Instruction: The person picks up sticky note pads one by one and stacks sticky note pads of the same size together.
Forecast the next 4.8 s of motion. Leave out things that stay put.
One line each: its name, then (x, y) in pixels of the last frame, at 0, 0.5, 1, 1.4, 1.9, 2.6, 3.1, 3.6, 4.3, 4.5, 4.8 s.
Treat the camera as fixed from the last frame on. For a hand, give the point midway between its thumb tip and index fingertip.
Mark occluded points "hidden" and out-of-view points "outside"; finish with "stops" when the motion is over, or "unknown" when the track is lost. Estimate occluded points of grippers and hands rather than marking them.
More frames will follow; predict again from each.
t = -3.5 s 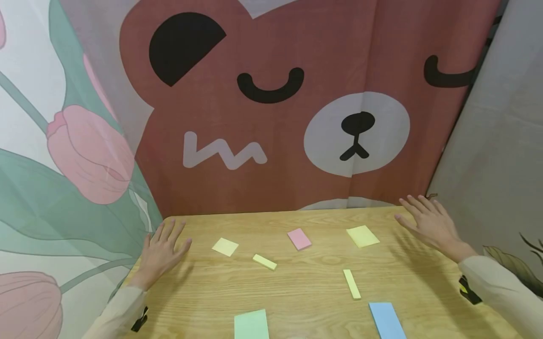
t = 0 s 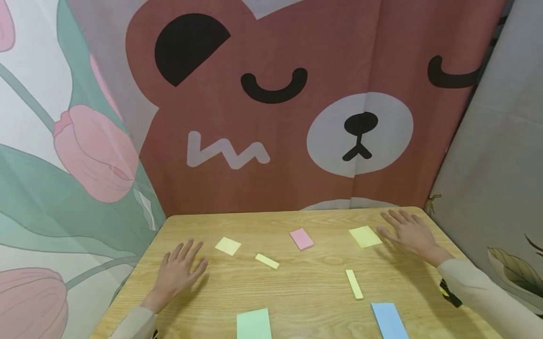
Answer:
right hand: (384, 223) (383, 227) (380, 231) (376, 234) (372, 236) (367, 238) (367, 238) (366, 238) (365, 241) (364, 242) (364, 245)

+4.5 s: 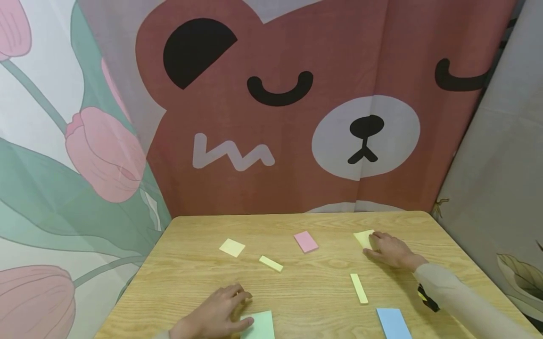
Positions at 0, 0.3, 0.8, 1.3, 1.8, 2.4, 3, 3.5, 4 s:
left hand: (254, 310) (255, 315) (257, 326) (259, 330) (261, 332) (262, 332) (262, 331) stops

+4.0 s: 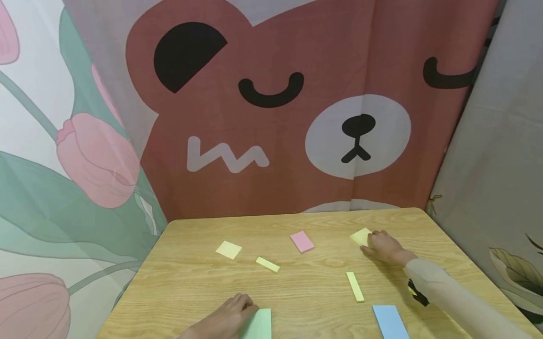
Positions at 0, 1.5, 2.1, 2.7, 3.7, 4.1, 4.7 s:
green square sticky note pad: (256, 325) (268, 300) (277, 295) (275, 294) stops
left hand: (260, 329) (270, 301) (281, 296) (279, 293) (270, 293) stops

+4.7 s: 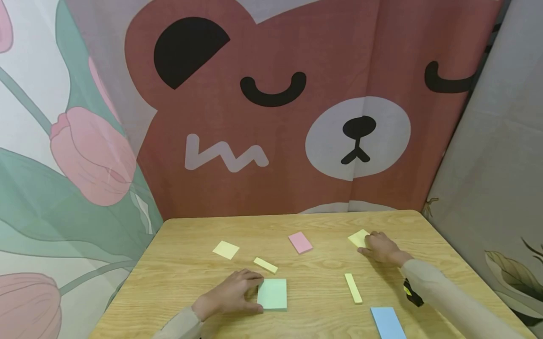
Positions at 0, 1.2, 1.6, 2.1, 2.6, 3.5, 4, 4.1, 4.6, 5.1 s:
right hand: (366, 252) (368, 250) (368, 251) (369, 249) (366, 243) (372, 237) (375, 233) stops

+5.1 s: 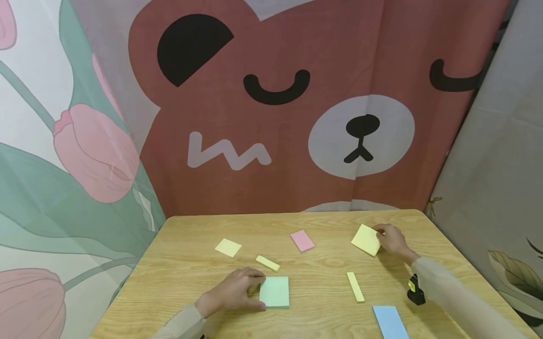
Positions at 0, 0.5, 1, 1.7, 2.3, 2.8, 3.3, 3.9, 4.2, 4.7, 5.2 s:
large yellow square sticky note pad: (367, 240) (365, 238) (362, 239) (350, 243) (341, 249) (332, 252) (329, 252) (323, 255) (320, 257) (316, 259) (312, 264)
right hand: (378, 232) (376, 230) (373, 231) (360, 234) (350, 239) (342, 242) (338, 242) (332, 244) (329, 246) (324, 249) (319, 253)

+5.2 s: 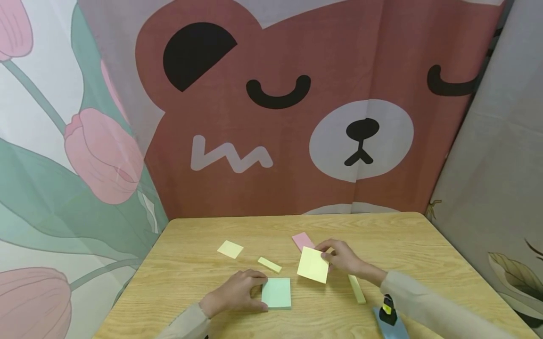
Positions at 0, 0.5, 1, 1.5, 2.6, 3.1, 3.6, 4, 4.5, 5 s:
large yellow square sticky note pad: (313, 265) (309, 267) (305, 270) (302, 272) (297, 281) (292, 284) (289, 285) (289, 286) (286, 288) (282, 290)
right hand: (320, 254) (316, 257) (312, 260) (309, 261) (303, 269) (299, 275) (300, 278) (300, 279) (297, 280) (293, 283)

